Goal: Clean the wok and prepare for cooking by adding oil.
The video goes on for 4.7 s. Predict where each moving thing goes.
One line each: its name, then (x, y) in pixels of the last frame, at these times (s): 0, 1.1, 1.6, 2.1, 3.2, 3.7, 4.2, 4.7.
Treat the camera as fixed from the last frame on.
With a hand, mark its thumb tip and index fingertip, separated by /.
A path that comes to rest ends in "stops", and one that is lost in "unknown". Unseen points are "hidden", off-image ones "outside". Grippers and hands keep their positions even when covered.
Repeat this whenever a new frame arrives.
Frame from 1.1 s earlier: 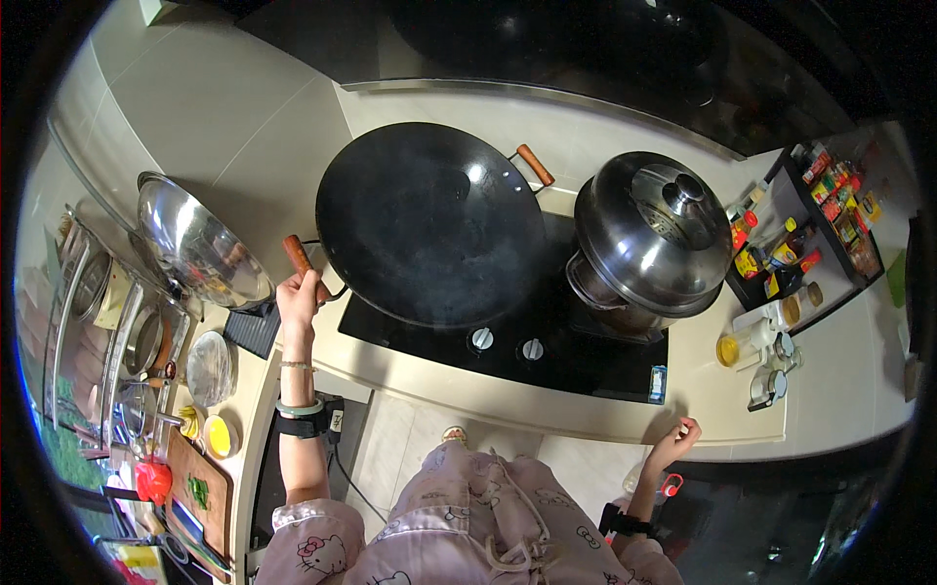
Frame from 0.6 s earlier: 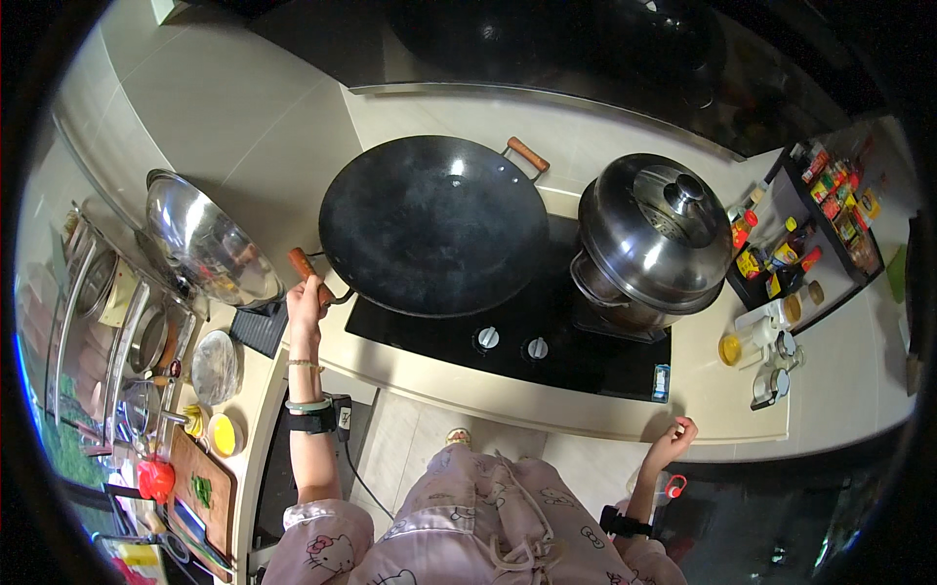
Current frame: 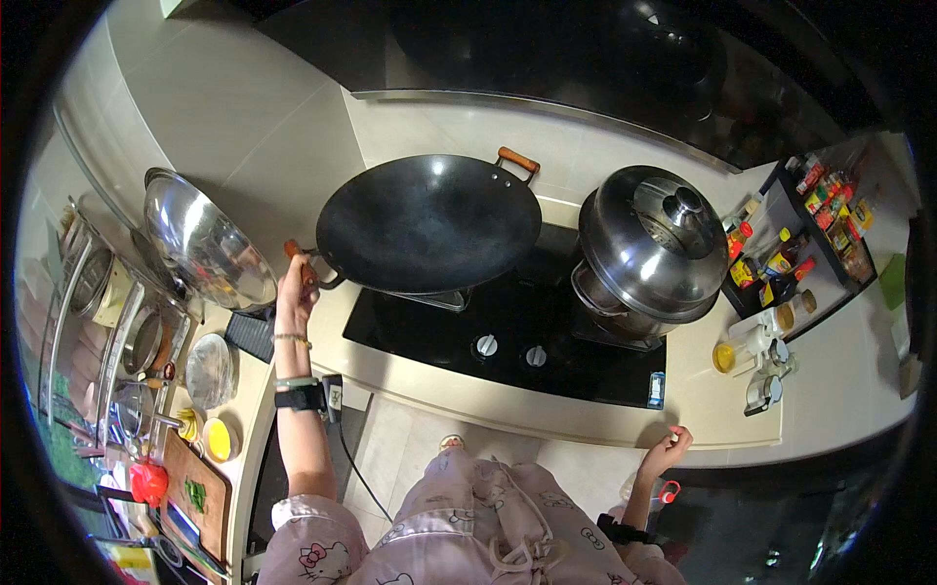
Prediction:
black wok with wooden handles: (429, 224) (428, 235) (420, 245) (438, 242) (423, 222) (441, 241) (431, 241) (419, 233)
left hand: (306, 252)/(308, 267) (305, 274)/(308, 298) (310, 286)/(316, 308) (308, 283)/(309, 300) (266, 249)/(270, 269) (312, 274)/(315, 293) (312, 276)/(316, 291) (315, 260)/(327, 278)
right hand: (670, 438)/(674, 429) (579, 209)/(577, 211) (533, 166)/(545, 173) (540, 155)/(552, 160) (559, 146)/(571, 157) (557, 172)/(573, 174) (543, 159)/(545, 171) (536, 128)/(538, 124)

